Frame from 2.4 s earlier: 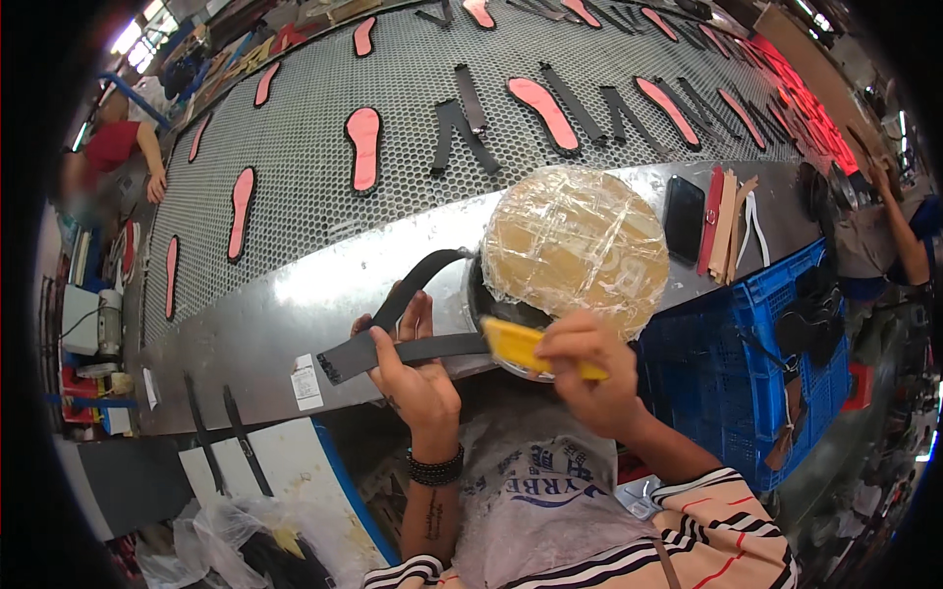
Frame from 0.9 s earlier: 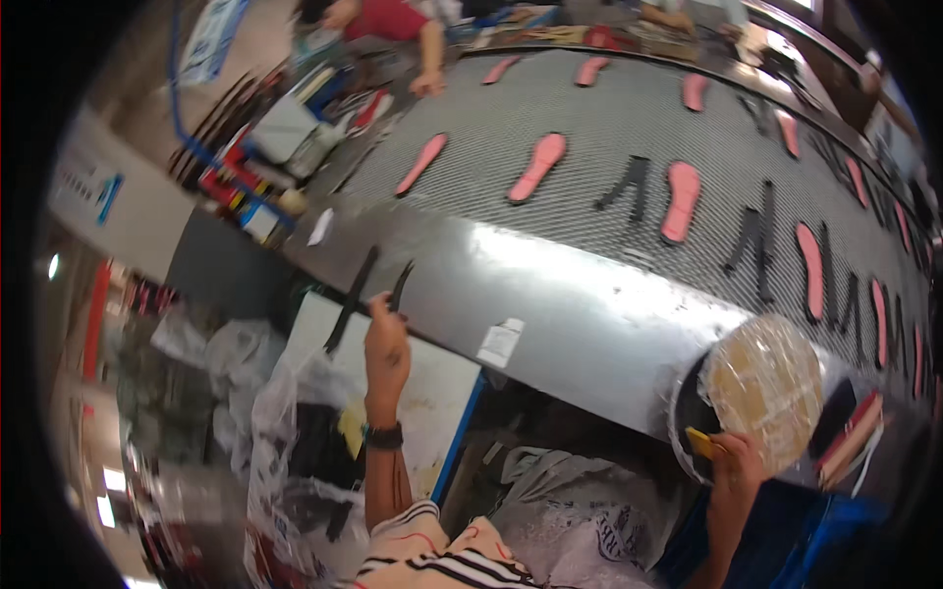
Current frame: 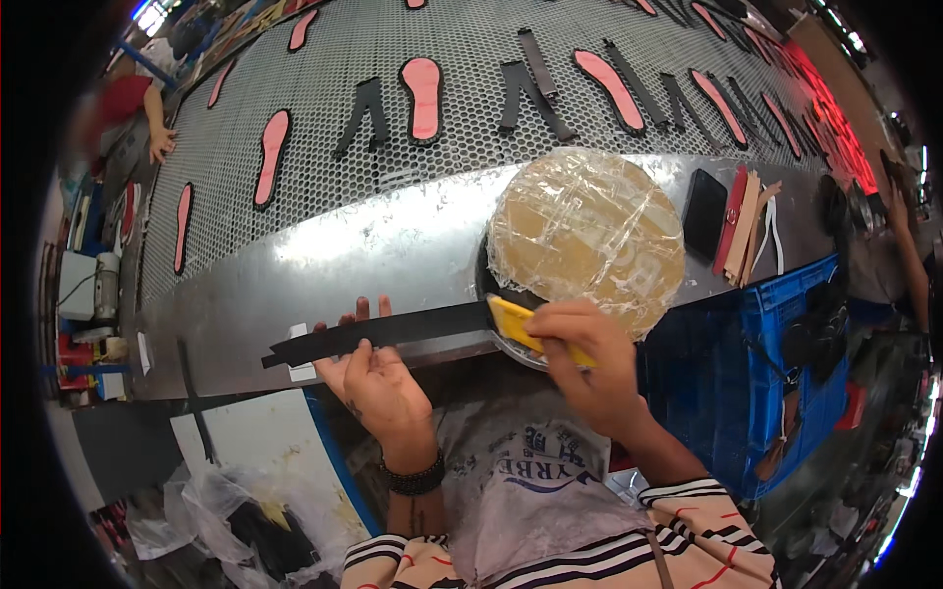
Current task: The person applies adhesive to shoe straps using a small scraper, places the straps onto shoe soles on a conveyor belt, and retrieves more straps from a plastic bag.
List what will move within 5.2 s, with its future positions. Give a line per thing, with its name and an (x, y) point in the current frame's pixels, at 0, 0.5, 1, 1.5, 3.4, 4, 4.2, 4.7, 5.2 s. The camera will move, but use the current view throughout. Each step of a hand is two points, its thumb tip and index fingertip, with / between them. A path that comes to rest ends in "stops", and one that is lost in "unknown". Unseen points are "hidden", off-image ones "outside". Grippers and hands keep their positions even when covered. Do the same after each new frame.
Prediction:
yellow glue scraper: (530, 330) (514, 331) (496, 341) (539, 338) hidden hidden hidden (595, 228) (595, 228)
straight black strap: (376, 333) (453, 376) (445, 366) (417, 82) stops
left hand: (366, 341)/(321, 320) (449, 384)/(438, 398) (432, 369)/(422, 376) (229, 140)/(228, 141) (443, 428)/(447, 433) (387, 258)/(395, 261) (432, 116)/(441, 119) outside (397, 93)/(404, 92)
right hand: (551, 339)/(545, 325) (539, 345)/(533, 330) (508, 344)/(499, 337) (557, 339)/(549, 336) (397, 322)/(399, 294) (355, 308)/(373, 263) (373, 295)/(378, 259) (351, 335)/(341, 322) (345, 336)/(349, 325)

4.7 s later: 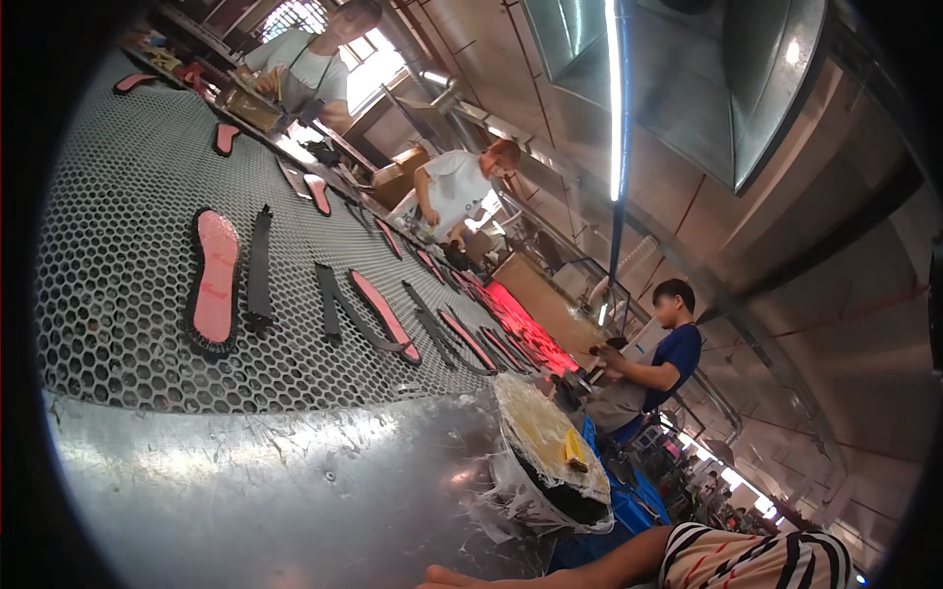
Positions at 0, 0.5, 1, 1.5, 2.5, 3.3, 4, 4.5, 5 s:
yellow glue scraper: (575, 451) (575, 451) (575, 451) (575, 451) (575, 451) (568, 487) (617, 466) (611, 528) (637, 541)
round taped cardboard lid: (548, 442) (548, 442) (548, 442) (548, 442) (548, 442) (520, 480) (451, 481) stops
left hand: (496, 153)/(497, 162) (272, 313)/(273, 316) outside unknown
right hand: outside outside outside/(375, 568) unknown

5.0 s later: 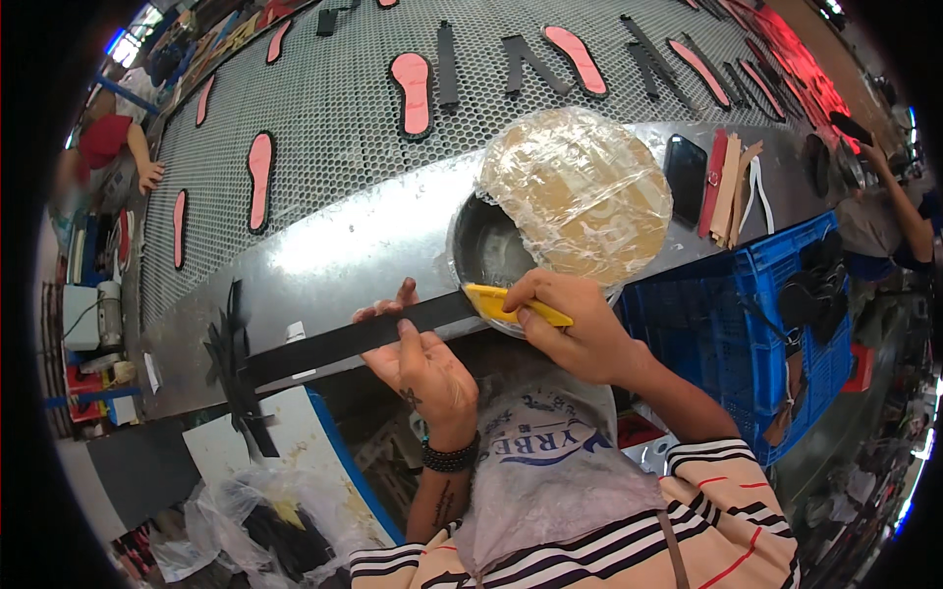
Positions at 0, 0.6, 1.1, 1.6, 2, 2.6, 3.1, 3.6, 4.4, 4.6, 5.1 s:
yellow glue scraper: (510, 305) (498, 293) (491, 320) (479, 311) (514, 298) (484, 309) (479, 326) (442, 329) (441, 327) (432, 317) (434, 316)
straight black strap: (358, 337) (416, 339) (426, 363) (321, 211) (349, 101) stops
black V-shaped strap: hidden hidden hidden hidden hidden (181, 387) (257, 358) (242, 314) (421, 395) (420, 393) (296, 351)
left hand: (414, 320)/(370, 303) (380, 352)/(398, 396) (398, 377)/(388, 413) (292, 216)/(304, 226) (209, 380)/(198, 386) (192, 411)/(182, 406) (212, 379)/(200, 375) (272, 348)/(273, 344) (429, 394)/(436, 409) (428, 387)/(435, 404) (283, 345)/(287, 325)
right hand: (532, 310)/(525, 302) (497, 303)/(494, 286) (502, 318)/(494, 305) (512, 294)/(503, 287) (549, 273)/(536, 273) (528, 277)/(515, 273) (527, 296)/(513, 292) (468, 326)/(462, 312) (462, 336)/(454, 322) (453, 331)/(443, 317) (450, 325)/(441, 312)

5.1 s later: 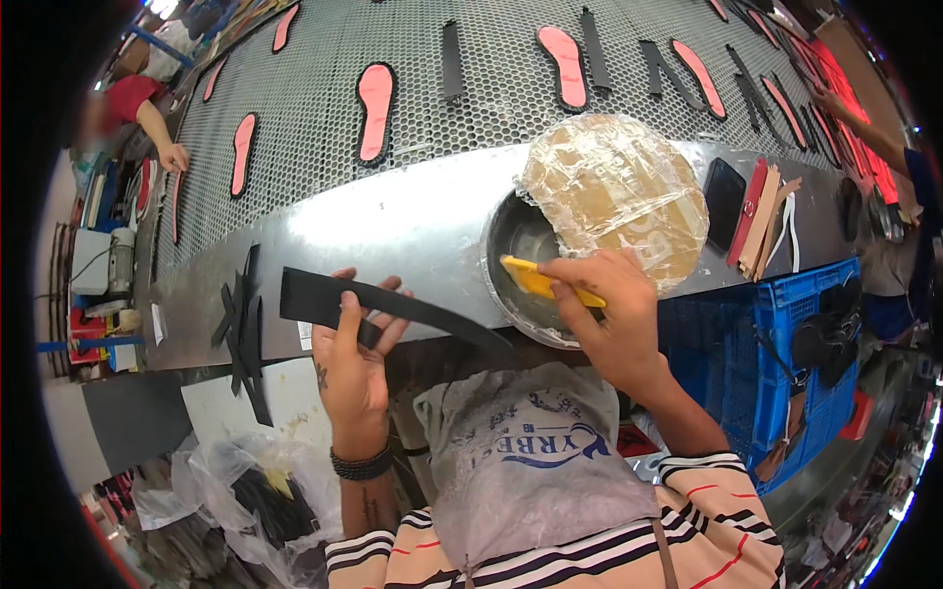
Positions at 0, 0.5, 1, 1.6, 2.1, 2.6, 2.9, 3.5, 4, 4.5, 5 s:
yellow glue scraper: (547, 281) (537, 287) (539, 290) (526, 295) (499, 315) (551, 289) (578, 222) (589, 239) (463, 217) (532, 211) (542, 262)
black V-shaped strap: (358, 303) (363, 325) (347, 381) (281, 335) (360, 299) (450, 25) (510, 39) stops
straight black strap: hidden hidden hidden hidden hidden hidden hidden (285, 535) (306, 528) (231, 506) (101, 427)
left hand: (355, 293)/(357, 273) (350, 324)/(351, 305) (338, 390)/(337, 357) (267, 340)/(282, 297) (353, 295)/(366, 266) (448, 29)/(453, 40) (495, 17)/(496, 28) (285, 383)/(281, 371) (294, 514)/(274, 521) (247, 528)/(245, 528) (108, 437)/(98, 401)
right hand: (549, 294)/(545, 280) (543, 296)/(538, 281) (550, 297)/(544, 284) (529, 312)/(524, 301) (503, 320)/(500, 307) (575, 296)/(568, 293) (602, 239)/(597, 219) (593, 210)/(575, 210) (404, 192)/(405, 192) (539, 192)/(528, 186) (583, 246)/(564, 244)

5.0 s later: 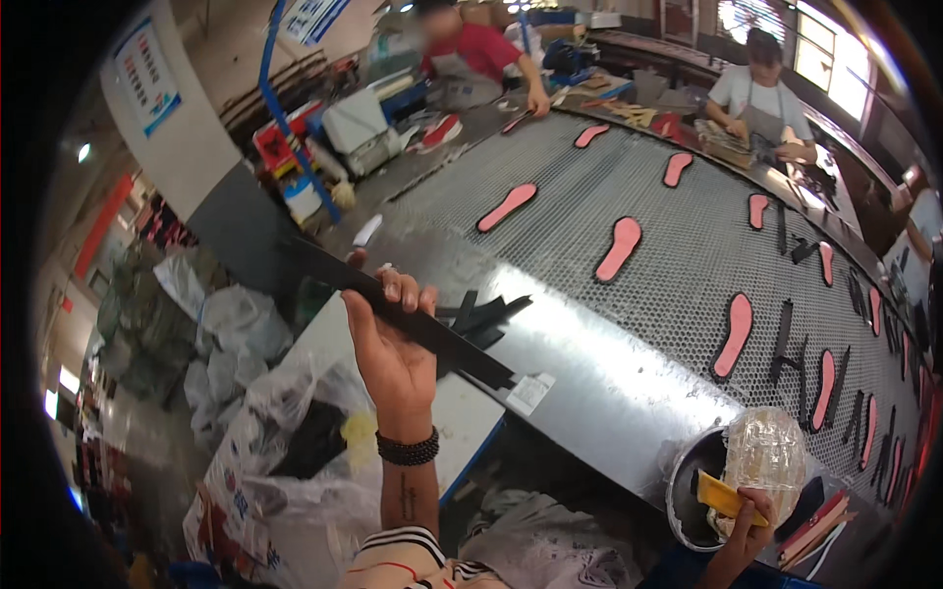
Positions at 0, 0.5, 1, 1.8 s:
yellow glue scraper: (726, 498) (702, 495) (698, 477) (685, 478)
straight black strap: (401, 314) (528, 309) (621, 385) (641, 374)
left hand: (341, 298)/(363, 259) (476, 289)/(442, 247) (577, 369)/(546, 317) (606, 355)/(612, 365)
right hand: (753, 503)/(742, 496) (710, 503)/(711, 493) (705, 491)/(710, 478) (685, 489)/(691, 480)

